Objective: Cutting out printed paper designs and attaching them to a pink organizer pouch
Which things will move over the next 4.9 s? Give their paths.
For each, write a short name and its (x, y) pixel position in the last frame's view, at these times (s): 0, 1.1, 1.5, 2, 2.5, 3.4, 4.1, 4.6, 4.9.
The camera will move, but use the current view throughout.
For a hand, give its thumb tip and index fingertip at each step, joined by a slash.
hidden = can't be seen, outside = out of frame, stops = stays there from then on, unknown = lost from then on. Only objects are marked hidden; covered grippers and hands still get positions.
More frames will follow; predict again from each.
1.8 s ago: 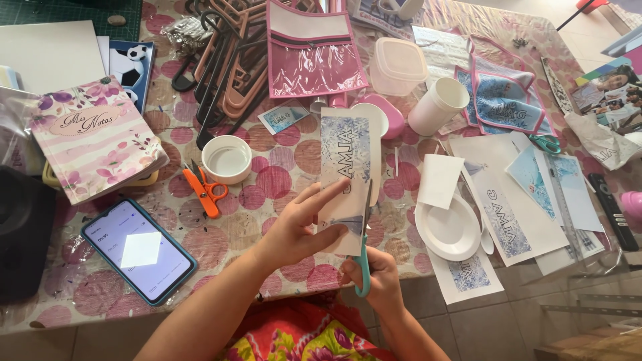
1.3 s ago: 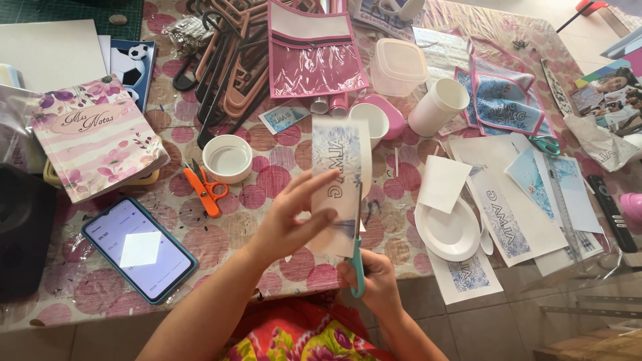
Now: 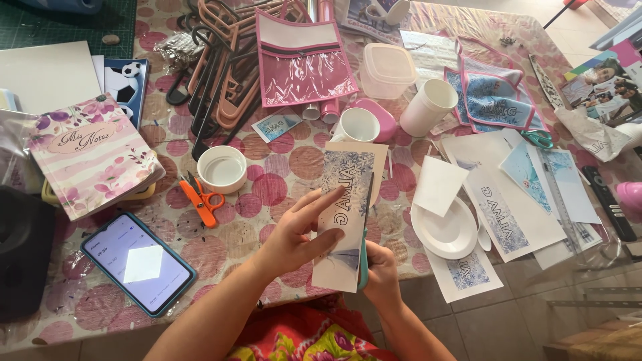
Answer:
printed paper strip with name design: (343, 216) (340, 233) (341, 235) (390, 230) (373, 227) (340, 202) (312, 194) (317, 202) (310, 204)
teal-handled scissors: (364, 246) (361, 246) (391, 218) (442, 212) (415, 219) (426, 228) (369, 243) stops
left hand: (339, 233)/(341, 191) (337, 229)/(341, 193) (339, 233)/(347, 198) (348, 260)/(356, 197) (357, 254)/(330, 185) (332, 217)/(334, 208) (319, 201)/(318, 214) (327, 206)/(320, 224) (325, 205)/(331, 222)
right hand: (338, 258)/(336, 249) (337, 260)/(337, 254) (367, 233)/(370, 242) (384, 209)/(410, 194) (362, 205)/(391, 196) (367, 209)/(403, 199) (363, 265)/(347, 259) (357, 271)/(348, 272) (359, 270)/(349, 271)

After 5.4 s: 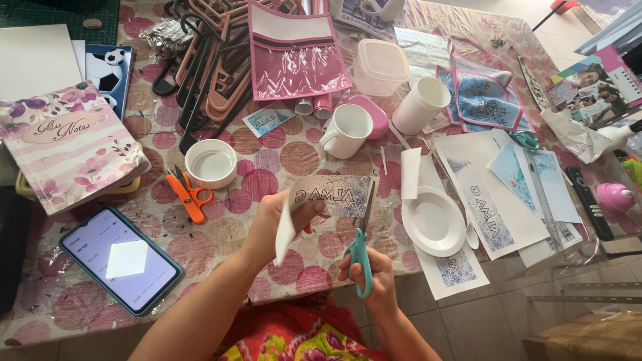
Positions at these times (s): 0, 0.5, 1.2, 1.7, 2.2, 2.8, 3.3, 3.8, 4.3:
printed paper strip with name design: (314, 201) (309, 199) (315, 200) (303, 288) (230, 283) (224, 291) (181, 350) (283, 282) (290, 219)
teal-handled scissors: (360, 241) (359, 240) (362, 234) (382, 207) stops
pink organizer pouch: (297, 54) (297, 54) (297, 54) (297, 54) (291, 51) (309, 31) (304, 237) (292, 258) (292, 258)
left hand: (322, 205)/(319, 217) (322, 203)/(310, 211) (324, 206)/(322, 219) (295, 271)/(313, 256) (237, 276)/(236, 253) (235, 282)/(231, 259) (190, 312)/(190, 301) (240, 267)/(241, 256) (270, 220)/(279, 217)
right hand: (353, 266)/(341, 266) (349, 263)/(341, 267) (349, 258)/(346, 262) (385, 228)/(392, 229) (329, 89)/(334, 76) (383, 57)/(373, 42) (368, 274)/(367, 256) (368, 304)/(370, 264) (336, 215)/(345, 180)

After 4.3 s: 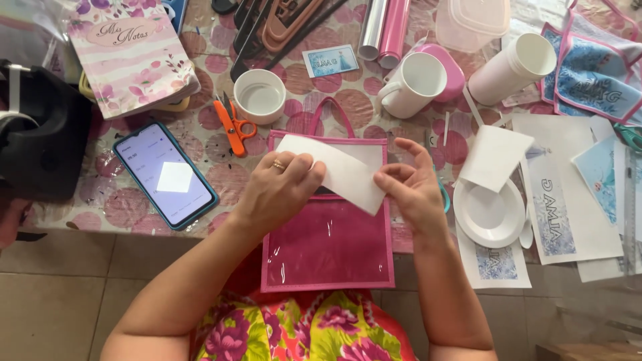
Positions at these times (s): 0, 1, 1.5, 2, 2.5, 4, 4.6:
printed paper strip with name design: (331, 172) (325, 158) (324, 159) (325, 157) (324, 157) (322, 157) (332, 161)
left hand: (311, 169)/(320, 167) (298, 204)/(297, 173) (297, 207)/(294, 174) (298, 206)/(293, 173) (297, 206)/(292, 172) stops
right hand: (380, 178)/(399, 143) (365, 153)/(375, 129) (364, 154)/(374, 131) (364, 154)/(376, 130) (392, 158)/(400, 146) (373, 166)/(378, 142) outside

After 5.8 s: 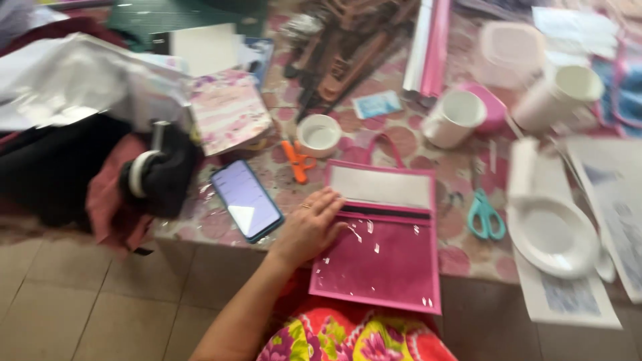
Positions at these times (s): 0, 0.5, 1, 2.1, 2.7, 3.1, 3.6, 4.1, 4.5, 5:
black tape dispenser: (160, 170) (160, 170) (160, 170) (138, 153) (343, 121) (346, 119) (345, 127) (352, 122) (342, 124) (342, 124)
small round white cup: (319, 134) (319, 134) (319, 134) (275, 133) stops
left hand: (346, 223)/(344, 199) (344, 224)/(343, 201) (168, 178)/(107, 162) (161, 182)/(88, 171) (335, 149)/(310, 96) (340, 142)/(321, 94) (330, 148)/(341, 105) (333, 145)/(352, 104) (359, 185)/(373, 161) (384, 234)/(381, 198)

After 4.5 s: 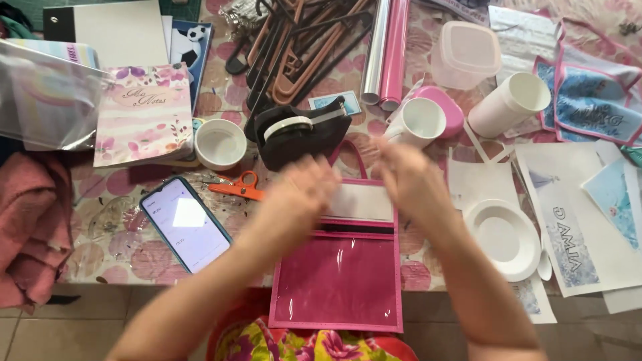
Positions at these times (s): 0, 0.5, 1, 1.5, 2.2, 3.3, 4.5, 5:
left hand: (322, 205)/(336, 179) (349, 254)/(345, 213) (349, 253)/(345, 212) (349, 252)/(345, 212) (345, 249)/(342, 214) (330, 243)/(335, 215) (329, 244)/(324, 203) (331, 244)/(322, 202)
right hand: (374, 169)/(374, 150) (356, 229)/(362, 198) (361, 228)/(371, 197) (362, 226)/(373, 197) (366, 226)/(383, 193) (335, 187)/(326, 176) (312, 182)/(314, 164) (324, 182)/(325, 171)

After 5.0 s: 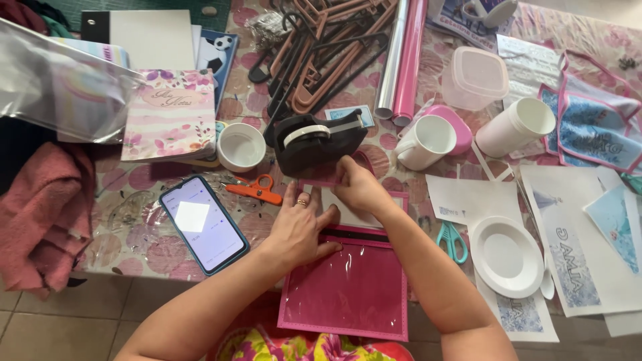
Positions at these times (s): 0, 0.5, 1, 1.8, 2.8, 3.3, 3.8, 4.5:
pink organizer pouch: (347, 261) (347, 261) (347, 261) (347, 261) (347, 261) (361, 269) (338, 267) (340, 267)
black tape dispenser: (319, 143) (324, 140) (318, 142) (322, 133) (322, 123) (310, 116) stops
left hand: (341, 248)/(334, 208) (315, 148)/(326, 127) (331, 149)/(344, 127) (330, 144)/(346, 123) (323, 154)/(301, 98) (337, 172)/(339, 130) (363, 251)/(369, 222) (368, 242)/(374, 222)
right hand: (336, 189)/(338, 178) (356, 119)/(350, 108) (370, 122)/(373, 118) (376, 108)/(376, 109) (432, 162)/(438, 141) (413, 268)/(428, 233) (399, 248)/(403, 221) (374, 200)/(375, 181)

